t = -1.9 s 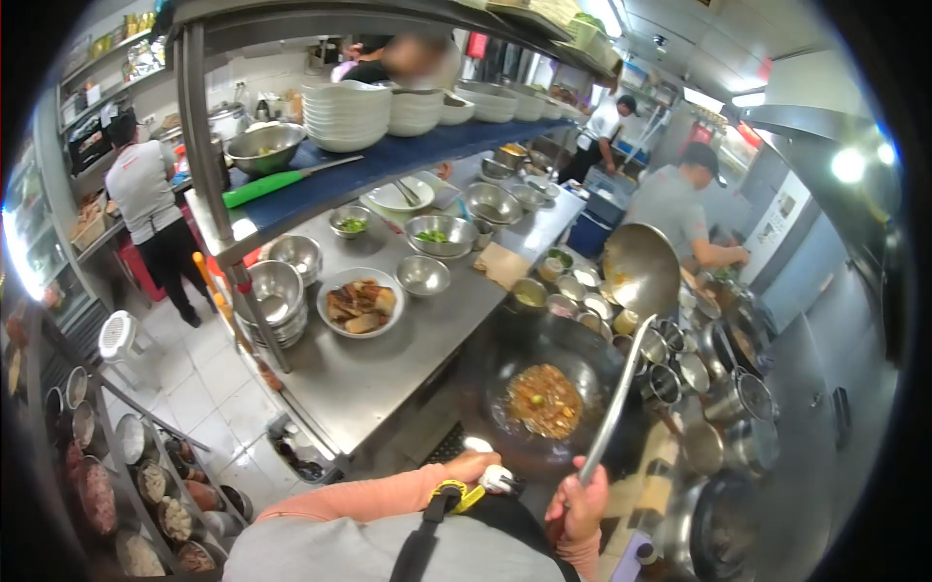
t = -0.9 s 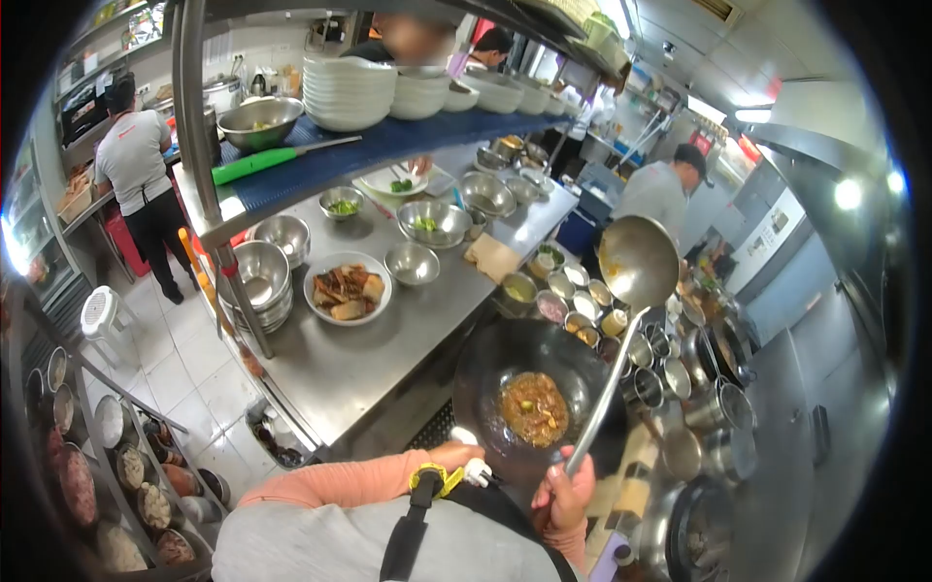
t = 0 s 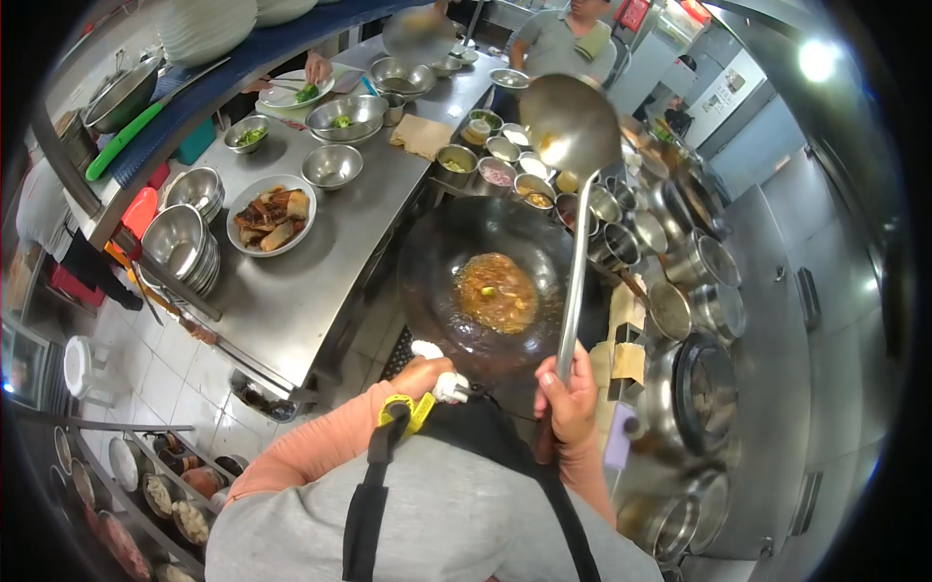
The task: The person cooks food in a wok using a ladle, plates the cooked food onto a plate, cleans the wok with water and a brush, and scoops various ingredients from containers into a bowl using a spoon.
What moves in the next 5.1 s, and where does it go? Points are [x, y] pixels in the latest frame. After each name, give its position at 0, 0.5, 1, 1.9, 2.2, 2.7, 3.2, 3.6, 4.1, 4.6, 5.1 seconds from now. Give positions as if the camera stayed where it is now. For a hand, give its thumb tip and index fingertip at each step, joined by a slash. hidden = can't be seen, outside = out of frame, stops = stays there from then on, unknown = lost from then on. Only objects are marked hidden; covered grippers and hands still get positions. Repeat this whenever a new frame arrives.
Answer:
long steel ladle: [582, 218] [548, 309] [558, 315] [555, 315] [530, 324] [530, 324] [520, 326] [555, 333] [550, 335] [520, 337] [521, 325]
right hand: [543, 375]/[556, 340] [549, 387]/[562, 353] [557, 389]/[570, 358] [553, 398]/[567, 366] [537, 402]/[548, 369] [540, 404]/[550, 370] [527, 407]/[536, 372] [562, 416]/[573, 381] [558, 414]/[568, 383] [545, 429]/[550, 389] [537, 412]/[544, 375]

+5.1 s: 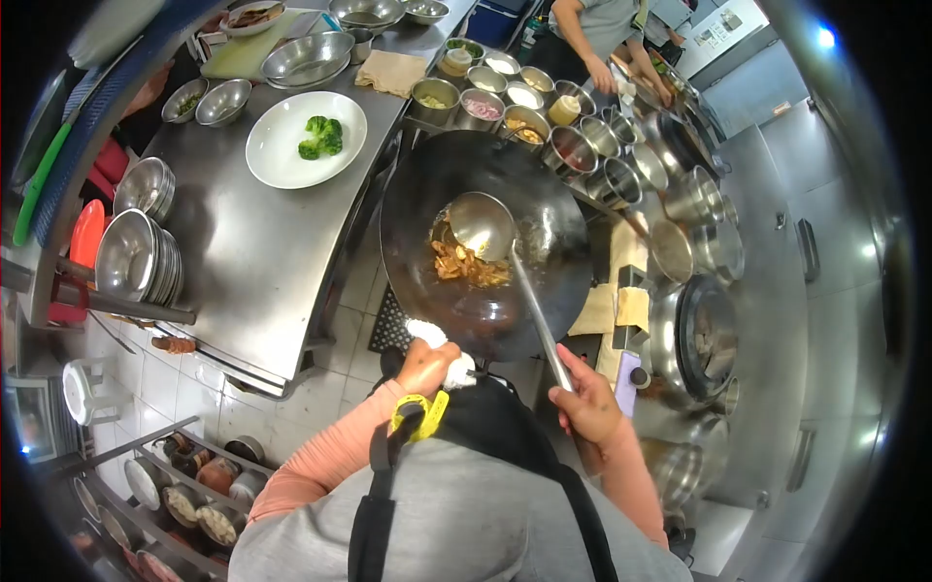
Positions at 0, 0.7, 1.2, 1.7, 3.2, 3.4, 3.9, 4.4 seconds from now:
black wok: [485, 244] [472, 257] [462, 260] [454, 264] [445, 263] [446, 263] [447, 269] [450, 255]
long steel ladle: [530, 295] [508, 339] [475, 272] [371, 155] [357, 151] [357, 152] [363, 157] [521, 245]
white cloth: [450, 358] [444, 360] [434, 362] [434, 373] [434, 369] [435, 369] [434, 371] [431, 363]
left hand: [456, 348]/[460, 349] [451, 354]/[456, 361] [443, 353]/[451, 353] [440, 360]/[445, 365] [439, 360]/[446, 362] [439, 361]/[447, 361] [439, 359]/[449, 361] [437, 357]/[446, 347]
right hand: [554, 396]/[559, 351] [576, 424]/[560, 388] [577, 370]/[548, 328] [397, 204]/[401, 171] [381, 218]/[385, 183] [384, 219]/[385, 180] [384, 225]/[391, 185] [552, 352]/[554, 308]

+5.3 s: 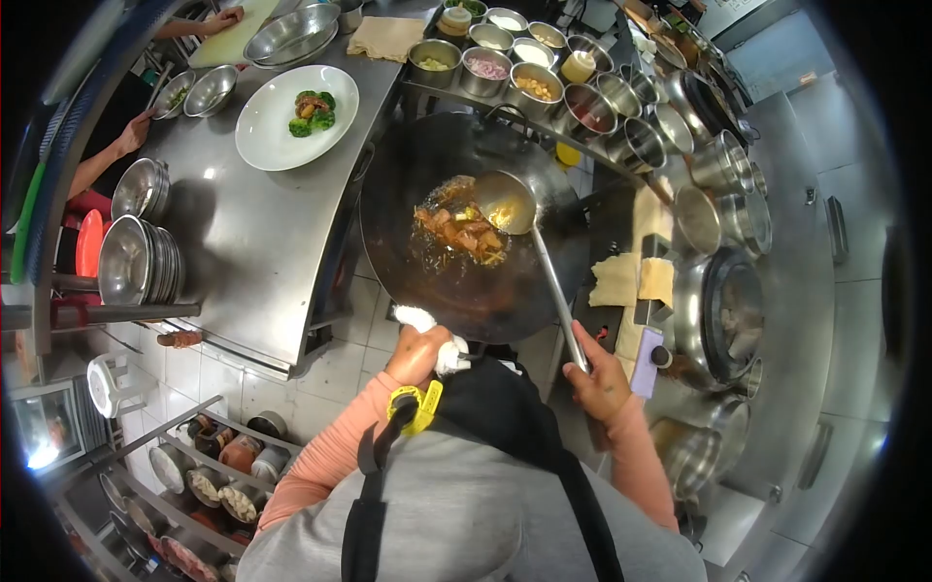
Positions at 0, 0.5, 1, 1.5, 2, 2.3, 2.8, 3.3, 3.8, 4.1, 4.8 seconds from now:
black wok: [470, 226] [469, 226] [465, 227] [465, 233] [448, 227] [451, 251] [443, 251] [440, 252] [445, 249] [452, 236] [464, 235]
long steel ladle: [549, 269] [558, 279] [527, 300] [490, 316] [400, 162] [353, 140] [344, 132] [354, 125] [436, 149] [525, 257] [488, 290]
white cloth: [441, 343] [440, 342] [439, 340] [439, 345] [438, 355] [435, 361] [430, 362] [427, 362] [430, 361] [432, 350] [434, 343]
left hand: [448, 332]/[461, 320] [446, 329]/[459, 323] [446, 330]/[457, 325] [446, 333]/[454, 334] [444, 340]/[450, 343] [440, 350]/[449, 349] [436, 349]/[444, 351] [434, 348]/[443, 350] [435, 350]/[444, 349] [437, 342]/[447, 338] [438, 335]/[447, 332]
right hand: [570, 371]/[575, 328] [577, 377]/[584, 334] [563, 400]/[561, 355] [570, 410]/[553, 367] [464, 256]/[462, 205] [390, 206]/[391, 161] [383, 195]/[380, 154] [384, 191]/[385, 151] [466, 230]/[473, 187] [550, 345]/[554, 301] [542, 369]/[533, 329]

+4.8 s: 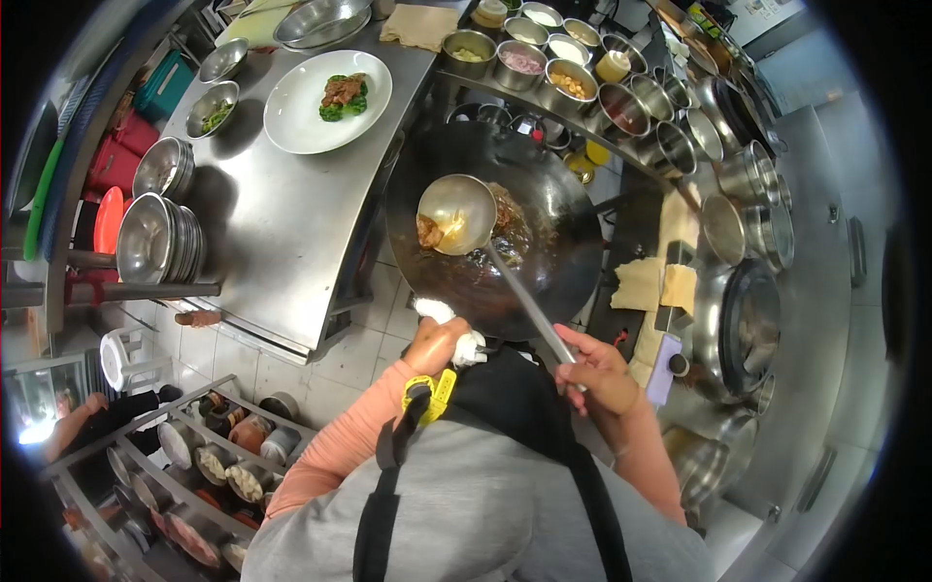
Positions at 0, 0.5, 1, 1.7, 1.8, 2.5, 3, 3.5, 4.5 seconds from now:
black wok: [495, 230] [496, 230] [501, 234] [497, 228] [494, 234] [479, 242] [474, 241] [476, 226] [488, 228]
long steel ladle: [517, 287] [567, 258] [542, 286] [507, 284] [494, 239] [384, 118] [384, 111] [530, 189] [540, 266]
right hand: [565, 370]/[558, 329] [588, 341]/[591, 301] [579, 376]/[577, 333] [588, 380]/[569, 336] [572, 348]/[556, 297] [416, 187]/[417, 146] [411, 182]/[414, 138] [559, 302]/[568, 250] [564, 355]/[568, 313]

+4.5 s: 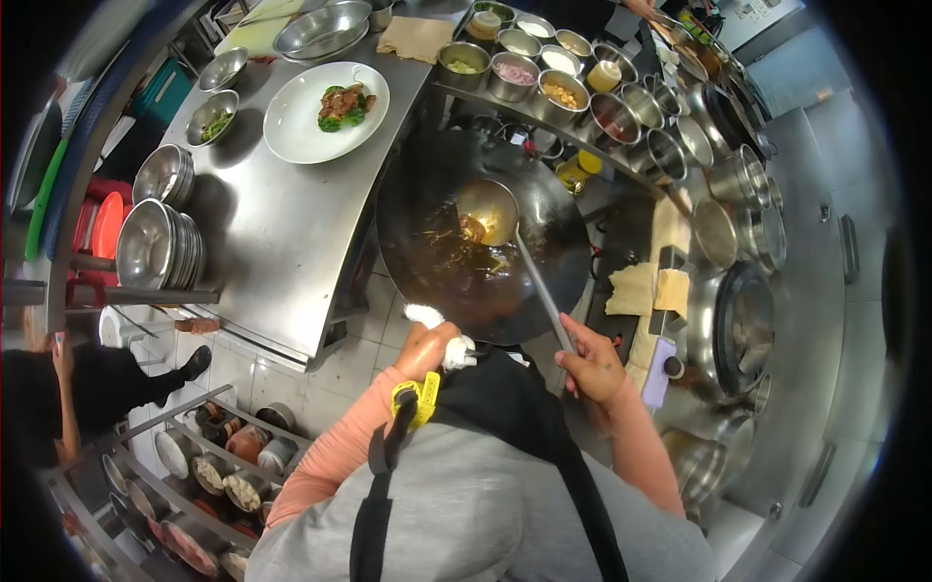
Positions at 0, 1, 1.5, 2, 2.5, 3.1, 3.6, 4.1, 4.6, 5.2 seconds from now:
black wok: [484, 236] [485, 239] [480, 237] [483, 223] [661, 228] [740, 321] [749, 327] stops
long steel ladle: [534, 272] [392, 132] [378, 126] [425, 123] [819, 355] [751, 467] [794, 425] [790, 356] [763, 456] [793, 437]
white cloth: [449, 340] [449, 347] [445, 350] [454, 346] [592, 316] [735, 309] [741, 310] [749, 306] [695, 303] [696, 302]
left hand: [453, 330]/[461, 326] [454, 334]/[460, 345] [450, 337]/[457, 344] [461, 339]/[465, 344] [609, 315]/[624, 303] [741, 314]/[740, 318] [749, 314]/[745, 317] [758, 305]/[749, 314] [684, 304]/[699, 298] [694, 375]/[695, 371]
right hand: [560, 358]/[563, 317] [427, 209]/[428, 165] [417, 207]/[416, 160] [465, 182]/[462, 148] [782, 400]/[792, 378] [739, 463]/[740, 465] [788, 450]/[785, 442] [789, 377]/[782, 382] [746, 458]/[747, 460] [786, 467]/[782, 459]

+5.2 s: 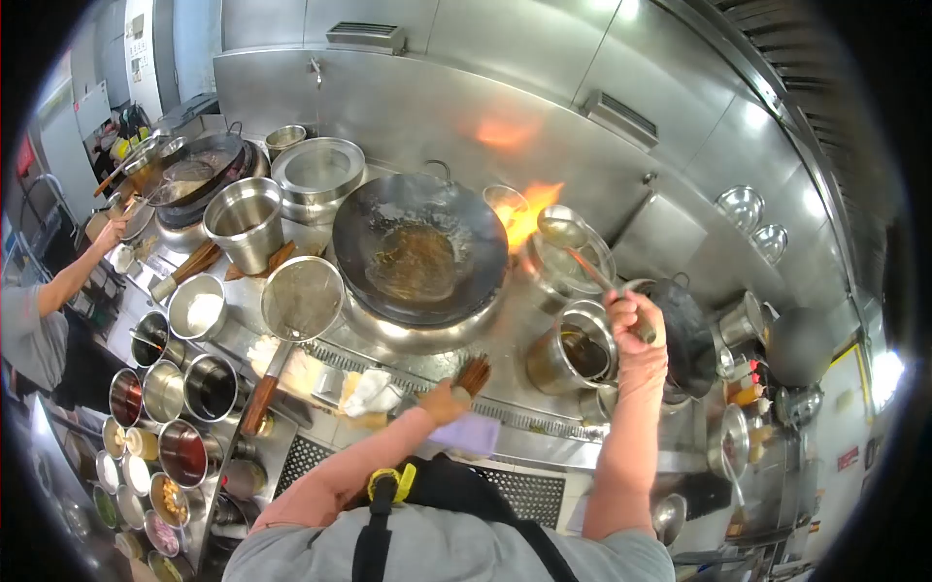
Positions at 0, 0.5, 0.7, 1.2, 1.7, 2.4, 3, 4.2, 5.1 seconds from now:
long steel ladle: [590, 268] [461, 305] [446, 307] [456, 308] [462, 303] [490, 311] [497, 310] [586, 346] [586, 346]
bamboo wok brush: [466, 384] [395, 247] [386, 266] [384, 264] [408, 259] [432, 233] [412, 264] [456, 296] [389, 259]
left hand: [464, 405]/[460, 389] [370, 283]/[379, 259] [370, 275]/[378, 266] [368, 274]/[383, 264] [393, 270]/[399, 255] [418, 223]/[422, 210] [410, 268]/[411, 254] [436, 363]/[431, 319] [369, 400]/[364, 370]
right hand: [631, 294]/[615, 293] [492, 353]/[480, 336] [470, 353]/[461, 336] [486, 352]/[473, 334] [499, 338]/[482, 330] [566, 374]/[567, 370] [544, 382]/[548, 375] [480, 296]/[477, 295] [397, 254]/[401, 243]

